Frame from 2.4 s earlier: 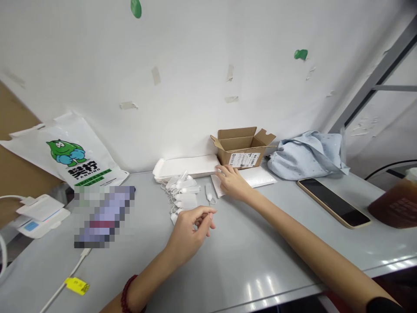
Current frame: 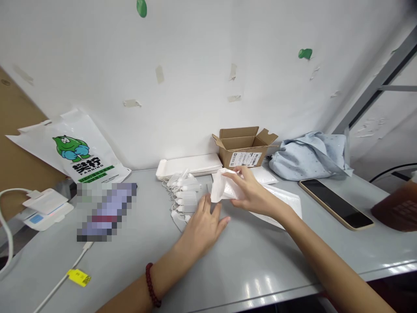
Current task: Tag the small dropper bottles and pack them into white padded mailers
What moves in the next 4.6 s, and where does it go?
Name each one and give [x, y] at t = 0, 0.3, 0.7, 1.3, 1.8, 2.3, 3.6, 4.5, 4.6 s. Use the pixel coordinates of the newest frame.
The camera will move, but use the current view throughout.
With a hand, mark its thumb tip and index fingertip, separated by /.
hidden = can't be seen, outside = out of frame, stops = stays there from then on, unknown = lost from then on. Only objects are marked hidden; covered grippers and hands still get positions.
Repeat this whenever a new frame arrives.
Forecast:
white padded mailer: [257, 197] [259, 196] [260, 193] [251, 198] [253, 202] [257, 205] [246, 202] [241, 208] [240, 211]
small dropper bottle with tag: [194, 228] [194, 228] [194, 228] [194, 228] [194, 228] hidden [201, 191] hidden hidden
left hand: [228, 218]/[222, 202] [229, 219]/[218, 201] [219, 217]/[217, 218] [196, 198]/[198, 198] [192, 225]/[200, 219] [193, 234]/[210, 227] [197, 194]/[195, 189] [201, 202]/[199, 183] [207, 210]/[208, 201]
right hand: [233, 198]/[222, 175] [235, 196]/[223, 177] [233, 190]/[226, 174] [227, 203]/[217, 178] [226, 206]/[215, 184] [234, 213]/[220, 183] [226, 208]/[213, 186] [225, 215]/[209, 193] [224, 220]/[208, 198]

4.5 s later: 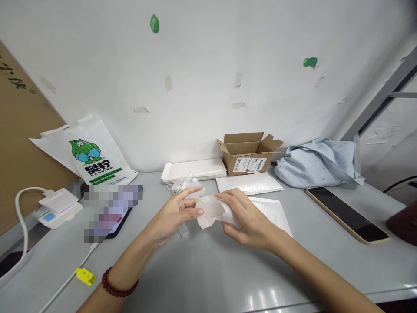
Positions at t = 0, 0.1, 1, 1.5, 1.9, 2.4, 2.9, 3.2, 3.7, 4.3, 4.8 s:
white padded mailer: [245, 215] [244, 217] [234, 196] [235, 196] [235, 201] [233, 200] [228, 208] [227, 213] [226, 214] [230, 205] [238, 200]
small dropper bottle with tag: [183, 230] [183, 229] [180, 229] [184, 196] [198, 198] hidden hidden hidden hidden hidden hidden
left hand: [205, 207]/[203, 187] [211, 215]/[212, 206] [174, 232]/[184, 226] [185, 204]/[189, 203] [199, 204]/[205, 195] [195, 201]/[199, 186] [205, 212]/[205, 210] [206, 212]/[201, 210] [208, 206]/[210, 200] [194, 192]/[200, 199] [198, 203]/[199, 188]
right hand: [228, 221]/[213, 198] [227, 226]/[212, 203] [237, 203]/[226, 184] [237, 205]/[226, 185] [235, 208]/[222, 189] [234, 207]/[222, 187] [232, 209]/[219, 193] [231, 212]/[215, 197] [227, 212]/[208, 197] [231, 208]/[215, 190] [235, 202]/[218, 193]

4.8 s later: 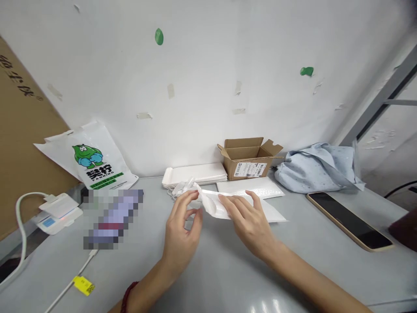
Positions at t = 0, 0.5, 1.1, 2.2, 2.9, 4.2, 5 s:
white padded mailer: [240, 206] [269, 225] [267, 224] [265, 217] stops
white padded mailer: [194, 173] [194, 173] [194, 173] [194, 173] [194, 173] [192, 164] [211, 180]
left hand: [200, 209]/[200, 194] [223, 223]/[226, 221] [239, 259]/[244, 239] [238, 248]/[247, 238] [166, 190]/[177, 186] [161, 191]/[166, 172] [178, 198]/[193, 181]
right hand: [236, 208]/[220, 199] [231, 205]/[234, 214] [229, 202]/[233, 204] [229, 195]/[232, 198] [234, 194]/[235, 195] [228, 200]/[231, 203] [219, 215]/[222, 185]

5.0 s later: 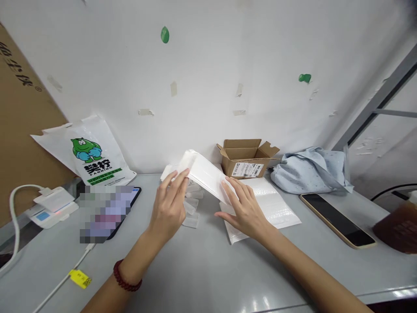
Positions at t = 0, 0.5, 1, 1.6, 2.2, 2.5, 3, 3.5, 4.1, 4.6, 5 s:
white padded mailer: [212, 177] [229, 193] [234, 201] [237, 203] [229, 190] [236, 186] [240, 188] [240, 187] [240, 185] [239, 183] [234, 191]
left hand: [178, 194]/[193, 177] [197, 209]/[214, 197] [216, 229]/[226, 224] [210, 210]/[206, 219] [194, 191]/[192, 197] [186, 189]/[190, 183] [195, 193]/[197, 184] [191, 187]/[190, 172] [189, 189]/[191, 171] [191, 190]/[191, 171] [203, 202]/[199, 174]
right hand: [216, 212]/[221, 183] [221, 219]/[220, 181] [225, 221]/[216, 190] [220, 218]/[216, 192] [235, 196]/[226, 185] [239, 191]/[233, 182] [236, 196]/[231, 178] [243, 198]/[232, 177] [241, 195]/[233, 175] [248, 192]/[234, 174] [231, 205]/[227, 179]

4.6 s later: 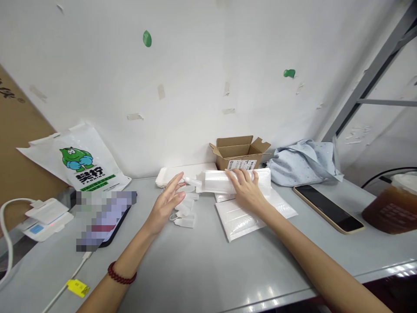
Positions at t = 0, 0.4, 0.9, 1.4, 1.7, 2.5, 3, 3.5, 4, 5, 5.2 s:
white padded mailer: [233, 181] [228, 189] [228, 180] [228, 182] [227, 182] [224, 195] [225, 194] [230, 186] stops
small dropper bottle with tag: hidden hidden [171, 188] [174, 188] [174, 189] [189, 190] hidden hidden hidden hidden hidden
left hand: [184, 191]/[184, 173] [196, 201]/[192, 174] [163, 187]/[167, 185] [170, 194]/[175, 191] [173, 194]/[177, 193] [183, 193]/[188, 192] [185, 195]/[190, 197] unknown
right hand: [242, 189]/[227, 172] [225, 202]/[221, 177] [228, 191]/[230, 172] [229, 191]/[230, 173] [229, 191]/[230, 174] [224, 205]/[218, 187] [225, 203]/[219, 187] [228, 193]/[226, 180] stops

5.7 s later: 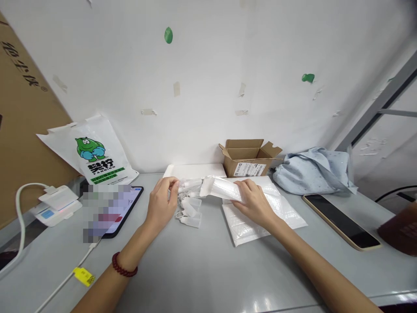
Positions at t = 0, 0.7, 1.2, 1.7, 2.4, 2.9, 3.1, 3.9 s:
white padded mailer: [238, 191] [233, 195] [230, 197] [227, 204] [233, 201] [242, 197] [251, 193] [254, 179]
small dropper bottle with tag: [183, 183] [198, 190] hidden hidden hidden hidden hidden hidden
left hand: [177, 184]/[180, 186] [192, 196]/[197, 199] [191, 193]/[195, 190] [204, 204]/[201, 207] [208, 200]/[211, 205] [212, 209]/[217, 204] [214, 218]/[224, 205] [227, 189]/[221, 184]
right hand: [236, 199]/[233, 187] [232, 204]/[228, 189] [232, 206]/[226, 190] [233, 207]/[223, 195] [227, 205]/[215, 196] [235, 204]/[222, 205] [236, 209]/[228, 213] [241, 186]/[242, 176]

